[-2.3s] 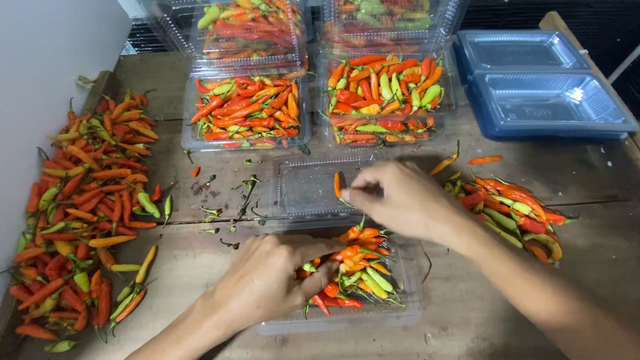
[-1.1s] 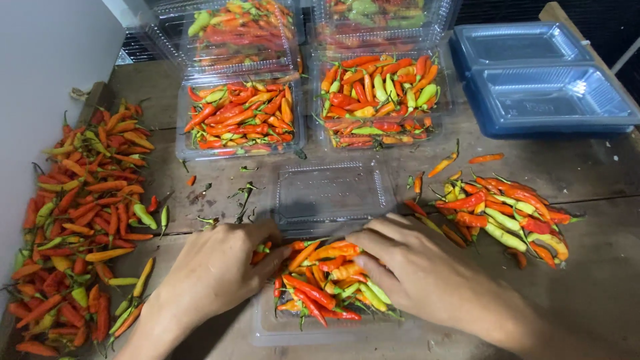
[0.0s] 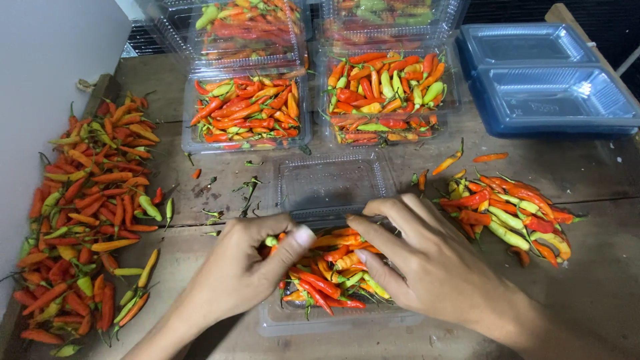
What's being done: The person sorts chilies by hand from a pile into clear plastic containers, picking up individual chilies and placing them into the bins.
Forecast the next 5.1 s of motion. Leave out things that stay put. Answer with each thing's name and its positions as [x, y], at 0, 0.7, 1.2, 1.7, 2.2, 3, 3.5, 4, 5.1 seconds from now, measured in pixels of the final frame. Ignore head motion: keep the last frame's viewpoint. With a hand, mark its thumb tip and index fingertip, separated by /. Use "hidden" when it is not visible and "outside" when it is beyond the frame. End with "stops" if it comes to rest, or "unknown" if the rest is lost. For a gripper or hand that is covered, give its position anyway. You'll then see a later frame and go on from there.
handful of red and orange chilies: [277, 243] [291, 271] [277, 261] [286, 294] [298, 290] [301, 239] [287, 244] [293, 262] [268, 236]
light green chili: hidden [303, 243] [291, 221] [312, 247] [338, 251] [379, 248] hidden hidden hidden
left hand: [308, 233]/[292, 260] [294, 209]/[330, 246] [279, 233]/[300, 212] [312, 230]/[306, 242] [317, 230]/[318, 252] [304, 228]/[300, 194] [301, 220]/[318, 194] [324, 237]/[317, 255] [257, 191]/[285, 217]
right hand: [359, 255]/[349, 220] [344, 278]/[336, 251] [363, 260]/[366, 253] [344, 272]/[333, 239] [359, 264]/[352, 246] [400, 238]/[403, 255] [366, 255]/[404, 272] [340, 286]/[342, 250] [344, 267]/[329, 252]

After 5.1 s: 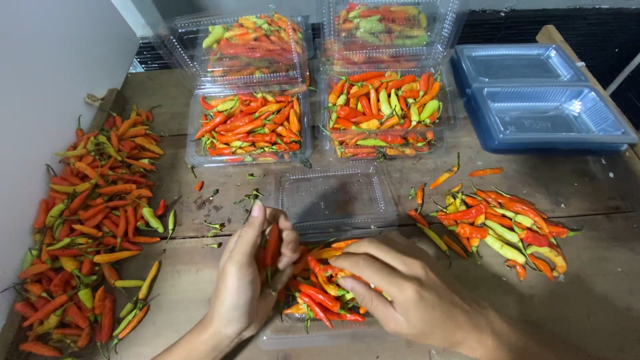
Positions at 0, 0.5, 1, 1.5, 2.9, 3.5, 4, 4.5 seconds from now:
handful of red and orange chilies: [270, 248] [312, 267] [328, 261] [293, 242] [294, 256] hidden hidden hidden
left hand: [260, 205]/[287, 230] [286, 243]/[304, 238] [324, 278]/[348, 236] [311, 248]/[312, 233] [288, 279]/[293, 275] [301, 281]/[306, 277] [151, 192]/[161, 186] [152, 116]/[152, 111]
right hand: [344, 279]/[330, 265] [321, 313]/[320, 269] [341, 273]/[332, 256] [359, 244]/[360, 236] [364, 277]/[361, 270] [350, 288]/[388, 293] [354, 285]/[386, 292] [353, 278]/[384, 287]

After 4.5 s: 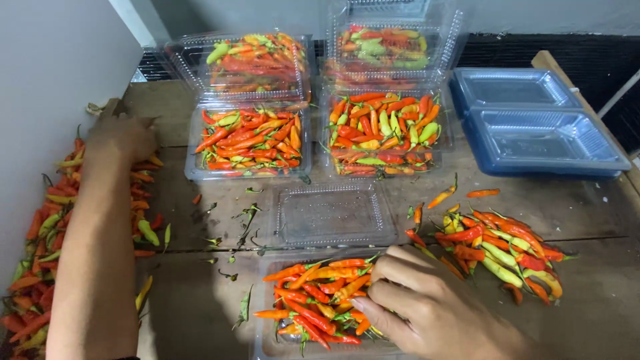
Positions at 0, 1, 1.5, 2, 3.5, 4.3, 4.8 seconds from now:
handful of red and orange chilies: hidden hidden hidden [116, 192] [267, 254] [289, 265] [302, 275]
long wrinkled red chili: hidden hidden hidden [171, 190] [374, 261] [366, 280] [362, 292]
left hand: [153, 127]/[154, 122] [128, 152]/[132, 140] [98, 138]/[91, 124] [133, 167]/[145, 161] [278, 234]/[296, 221] [295, 246]/[300, 236] [319, 279]/[319, 255]
right hand: [353, 301]/[383, 310] [356, 309]/[387, 316] [351, 313]/[386, 320] [346, 316]/[364, 318] [404, 260]/[399, 287] [372, 284]/[363, 264] [352, 300]/[344, 290]

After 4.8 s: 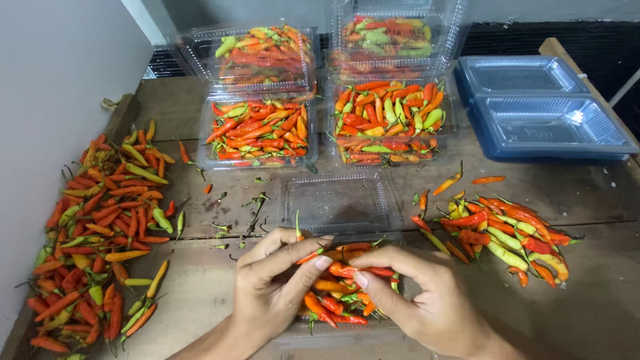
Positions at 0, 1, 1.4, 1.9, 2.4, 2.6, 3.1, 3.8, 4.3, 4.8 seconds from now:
handful of red and orange chilies: [310, 256] [288, 263] [279, 261] [282, 261] [299, 266] [313, 265] [302, 255] [314, 260] [283, 240] [295, 252]
long wrinkled red chili: [368, 271] [371, 244] [369, 251] [348, 287] [353, 279] [353, 279] [354, 280] [354, 282] [354, 282] hidden
left hand: [327, 260]/[326, 237] [290, 231]/[304, 212] [281, 217]/[307, 215] [280, 216]/[300, 211] [301, 233]/[311, 217] [323, 246]/[328, 228] [310, 233]/[308, 211] [298, 235]/[319, 255] [282, 234]/[294, 219] [295, 248]/[290, 215]
right hand: [358, 278]/[351, 270] [382, 256]/[390, 246] [389, 249]/[384, 253] [356, 286]/[360, 277] [354, 295]/[348, 272] [338, 320]/[336, 271] [351, 290]/[345, 281] [345, 302]/[342, 257] [394, 245]/[390, 211] [373, 260]/[373, 267]

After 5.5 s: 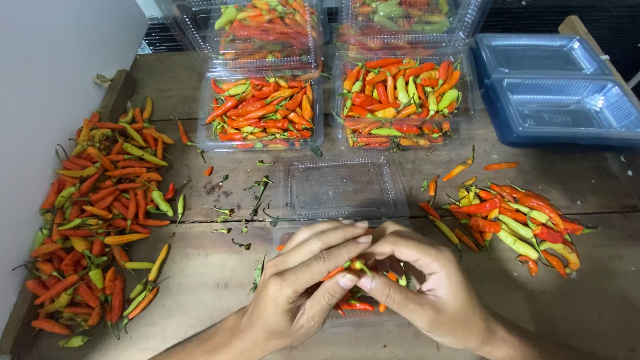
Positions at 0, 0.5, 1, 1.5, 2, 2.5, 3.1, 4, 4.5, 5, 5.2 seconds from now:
handful of yellow and orange chilies: hidden hidden hidden hidden hidden hidden hidden [178, 128] [184, 153] [190, 186] [193, 186]
left hand: [352, 278]/[366, 241] [350, 274]/[360, 240] [335, 271]/[356, 257] [349, 293]/[370, 248] [352, 284]/[350, 268] [170, 195]/[196, 176] [181, 99]/[151, 110] [176, 146]/[190, 129] [187, 161]/[177, 140] [190, 194]/[198, 179] [189, 193]/[181, 181]
right hand: [362, 280]/[354, 266] [370, 277]/[356, 250] [383, 263]/[393, 273] [367, 286]/[390, 279] [369, 285]/[376, 270] [377, 271]/[396, 274] [374, 269]/[388, 270] [376, 273]/[390, 273] [375, 275]/[393, 278] stops

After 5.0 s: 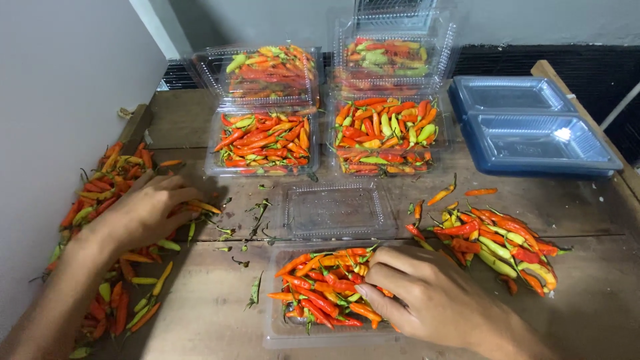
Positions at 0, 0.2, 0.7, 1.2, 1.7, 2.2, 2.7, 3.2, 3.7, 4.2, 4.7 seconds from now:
handful of yellow and orange chilies: [197, 207] [200, 207] [207, 206] [203, 192] [321, 247] [301, 243] [262, 230] [294, 252] [326, 278] [283, 244] [319, 270]
yellow-green chili: hidden hidden hidden hidden [334, 278] [310, 342] [305, 318] [307, 314] [307, 314] [307, 314] hidden
long orange chili: hidden hidden hidden [207, 176] [328, 229] [304, 220] [264, 205] [302, 225] [348, 255] [345, 273] hidden
left hand: [197, 214]/[204, 201] [196, 213]/[189, 203] [182, 209]/[203, 194] [194, 165]/[210, 175] [318, 213]/[329, 238] [288, 206]/[309, 226] [245, 191]/[262, 213] [290, 212]/[303, 232] [343, 261]/[348, 267] [271, 209]/[300, 205] [327, 252]/[351, 243]
right hand: [363, 288]/[376, 291] [361, 288]/[378, 291] [362, 287]/[374, 288] [359, 286]/[367, 288] [341, 313]/[331, 263] [341, 297]/[332, 285] [328, 338]/[319, 334] [342, 303]/[343, 279] [345, 280]/[343, 259] [355, 290]/[355, 276] [348, 292]/[356, 271]

